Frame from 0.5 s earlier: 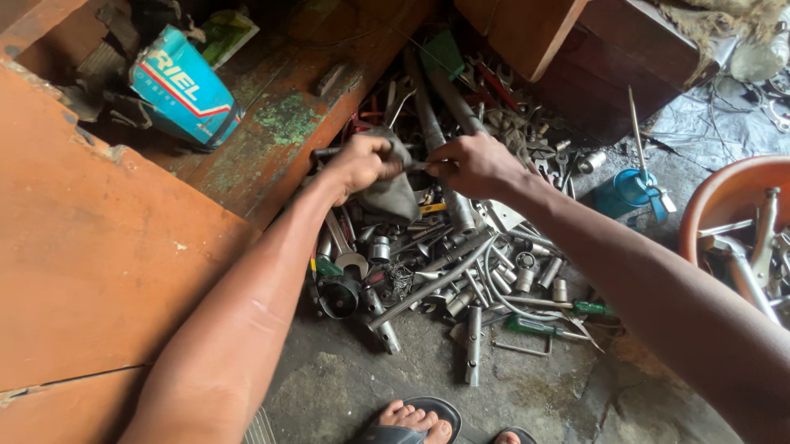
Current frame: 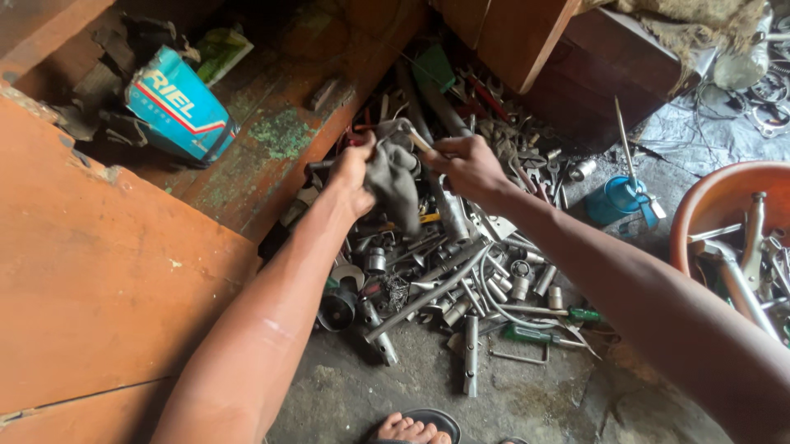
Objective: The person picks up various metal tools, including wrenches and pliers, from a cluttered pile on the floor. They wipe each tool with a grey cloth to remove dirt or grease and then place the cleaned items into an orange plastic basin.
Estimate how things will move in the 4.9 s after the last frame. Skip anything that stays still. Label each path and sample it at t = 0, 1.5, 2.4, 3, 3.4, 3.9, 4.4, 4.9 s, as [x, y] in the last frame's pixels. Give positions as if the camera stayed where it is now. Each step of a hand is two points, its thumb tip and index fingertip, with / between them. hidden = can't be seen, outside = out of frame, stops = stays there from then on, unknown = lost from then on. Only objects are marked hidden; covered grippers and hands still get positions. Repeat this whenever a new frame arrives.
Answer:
grey cloth: [394, 176] [420, 164] [446, 190] [521, 198] [534, 150] [552, 249] [554, 260] [560, 289]
metal ring spanner: [426, 148] [399, 156] [434, 148] [474, 160] [514, 167] [493, 169] stops
left hand: [375, 136]/[389, 139] [406, 146]/[413, 150] [445, 149]/[445, 137] [460, 149]/[452, 158] [509, 163]/[499, 177] [497, 163]/[476, 179] [492, 168]/[474, 182] [494, 169]/[478, 187]
right hand: [428, 156]/[422, 161] [412, 161]/[412, 135] [436, 170]/[445, 170] [530, 170]/[528, 164] [576, 132]/[567, 131] [565, 257]/[553, 220] [566, 242]/[555, 236] [553, 246]/[561, 243]

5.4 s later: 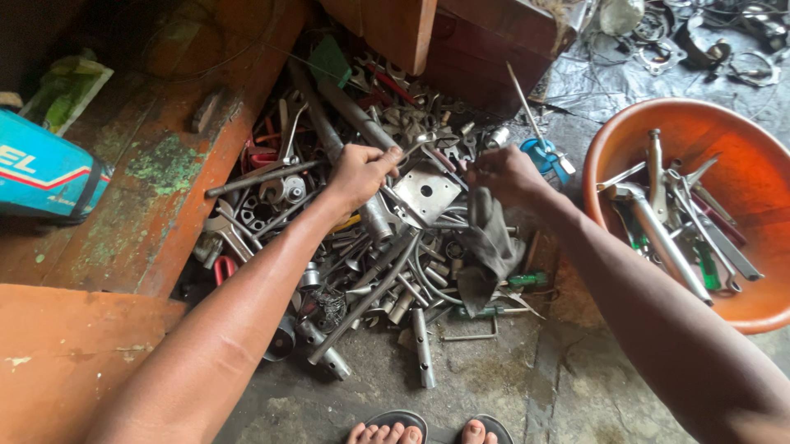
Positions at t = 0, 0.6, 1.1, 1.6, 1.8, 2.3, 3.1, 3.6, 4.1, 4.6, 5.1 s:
grey cloth: [489, 247] [467, 244] [467, 243] [467, 238] [472, 235] [473, 235] [471, 238] [469, 236] [470, 236] [469, 241] [471, 244]
metal ring spanner: [395, 158] [420, 141] [411, 132] [419, 143] [422, 150] [428, 158] [440, 164] [440, 165] [438, 161] [431, 169] [425, 172]
left hand: [397, 152]/[394, 179] [448, 167]/[432, 165] [441, 167]/[420, 156] [424, 140]/[430, 164] [416, 141]/[438, 168] [425, 154]/[443, 173] [435, 160]/[448, 180] [437, 162]/[450, 178] [439, 167]/[439, 170] [440, 174]/[439, 196] [435, 187]/[423, 200]
right hand: [472, 177]/[471, 170] [480, 149]/[479, 151] [465, 163]/[459, 165] [469, 148]/[464, 153] [462, 145]/[458, 147] [462, 139]/[460, 139] [463, 137]/[462, 132] [456, 137]/[460, 135] [470, 148]/[468, 130] [463, 159]/[466, 165] [448, 140]/[448, 117]

